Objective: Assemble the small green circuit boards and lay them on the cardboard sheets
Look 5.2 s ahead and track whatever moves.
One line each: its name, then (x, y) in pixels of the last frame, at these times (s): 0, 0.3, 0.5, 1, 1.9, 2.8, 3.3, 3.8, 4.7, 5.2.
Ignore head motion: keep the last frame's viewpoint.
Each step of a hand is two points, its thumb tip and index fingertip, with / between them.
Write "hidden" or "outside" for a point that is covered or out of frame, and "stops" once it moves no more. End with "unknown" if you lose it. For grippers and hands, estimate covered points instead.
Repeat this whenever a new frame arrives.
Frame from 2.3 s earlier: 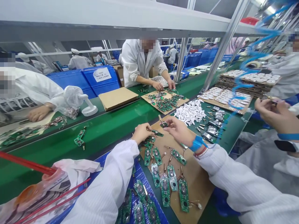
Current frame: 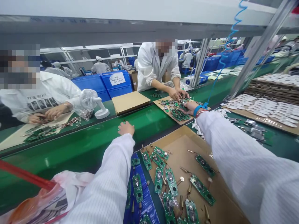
green circuit board: (123, 125) (125, 124) (129, 122) (134, 117) hidden (245, 216) (190, 110) (180, 113) hidden hidden
green circuit board: hidden hidden hidden (134, 125) outside outside outside (121, 207) outside (198, 112)
left hand: (135, 124)/(130, 121) (131, 124)/(124, 122) (134, 122)/(130, 121) (140, 115)/(138, 113) outside unknown

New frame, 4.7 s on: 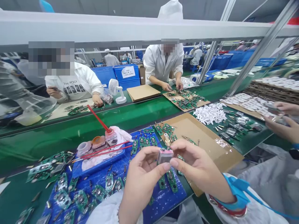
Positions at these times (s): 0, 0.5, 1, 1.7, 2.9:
green circuit board: (165, 156) (198, 99) (191, 100) hidden hidden
green circuit board: hidden (193, 145) (193, 145) (193, 143) (214, 141)
left hand: (171, 162)/(161, 152) (188, 168)/(189, 157) (198, 168)/(197, 158) (192, 156)/(188, 144) (200, 144)/(186, 135)
right hand: (170, 163)/(168, 155) (195, 95)/(195, 96) (190, 99)/(192, 98) (193, 147)/(193, 143) (209, 142)/(220, 137)

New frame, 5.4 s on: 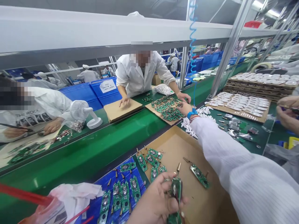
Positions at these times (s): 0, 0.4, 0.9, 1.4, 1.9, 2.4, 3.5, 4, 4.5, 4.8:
green circuit board: (176, 196) (165, 219) outside outside (179, 217) outside (190, 111) hidden hidden hidden
green circuit board: hidden hidden hidden (165, 187) (164, 198) (162, 217) (150, 202) (151, 204) (153, 207) hidden
left hand: (178, 201)/(175, 177) (166, 223)/(150, 200) outside outside/(168, 211) unknown

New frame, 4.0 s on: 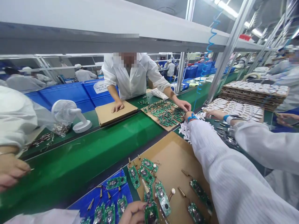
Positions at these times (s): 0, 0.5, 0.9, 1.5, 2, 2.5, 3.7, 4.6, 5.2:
green circuit board: outside outside hidden (184, 136) (183, 116) hidden hidden hidden hidden
green circuit board: hidden hidden hidden hidden (161, 197) (162, 199) hidden (206, 124) (175, 119)
green circuit board: hidden hidden hidden hidden hidden (149, 185) hidden hidden outside

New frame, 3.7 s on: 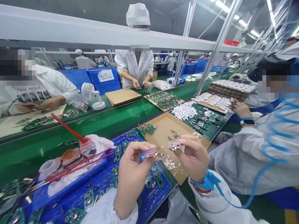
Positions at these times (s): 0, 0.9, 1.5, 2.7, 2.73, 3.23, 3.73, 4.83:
green circuit board: (175, 146) (187, 102) (170, 102) hidden hidden hidden hidden hidden
green circuit board: (151, 154) (154, 141) (151, 140) (184, 130) (183, 130) (183, 141) (185, 159) hidden
green circuit board: (103, 119) (103, 119) (103, 119) hidden hidden (152, 140) (156, 182) (160, 143)
left hand: (158, 154)/(149, 151) (159, 142)/(152, 136) (156, 137)/(152, 135) unknown
right hand: (172, 147)/(180, 141) (180, 103)/(181, 102) (167, 99)/(169, 99) (183, 125)/(179, 122) (183, 125)/(179, 121) (180, 145)/(182, 137) (182, 162)/(187, 155) unknown

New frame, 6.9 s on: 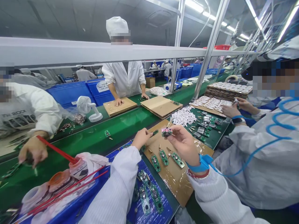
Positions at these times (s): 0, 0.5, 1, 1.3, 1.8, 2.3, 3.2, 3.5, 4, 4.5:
green circuit board: (167, 132) (168, 131) (167, 106) (163, 108) stops
green circuit board: (154, 133) (156, 129) (137, 124) (135, 123) (146, 133) (163, 134) stops
green circuit board: hidden (143, 147) (143, 147) (143, 147) (143, 147) (144, 148) (150, 144) (150, 142) (171, 104) (167, 104)
green circuit board: hidden hidden hidden hidden hidden hidden (106, 140) (106, 140) (118, 139) (115, 130)
left hand: (152, 133)/(150, 135) (155, 132)/(153, 129) (139, 129)/(135, 127) (137, 128)/(133, 121) (144, 143)/(146, 137) (144, 139)/(141, 138) (147, 143)/(147, 140) (153, 144)/(149, 141) (119, 134)/(116, 135) (120, 128)/(115, 127)
right hand: (168, 136)/(168, 132) (170, 134)/(169, 130) (165, 103)/(165, 103) (159, 103)/(159, 103) (152, 139)/(146, 134) (160, 130)/(161, 130) (155, 145)/(148, 138) (156, 142)/(151, 139) (169, 102)/(170, 102) (163, 106)/(165, 103)

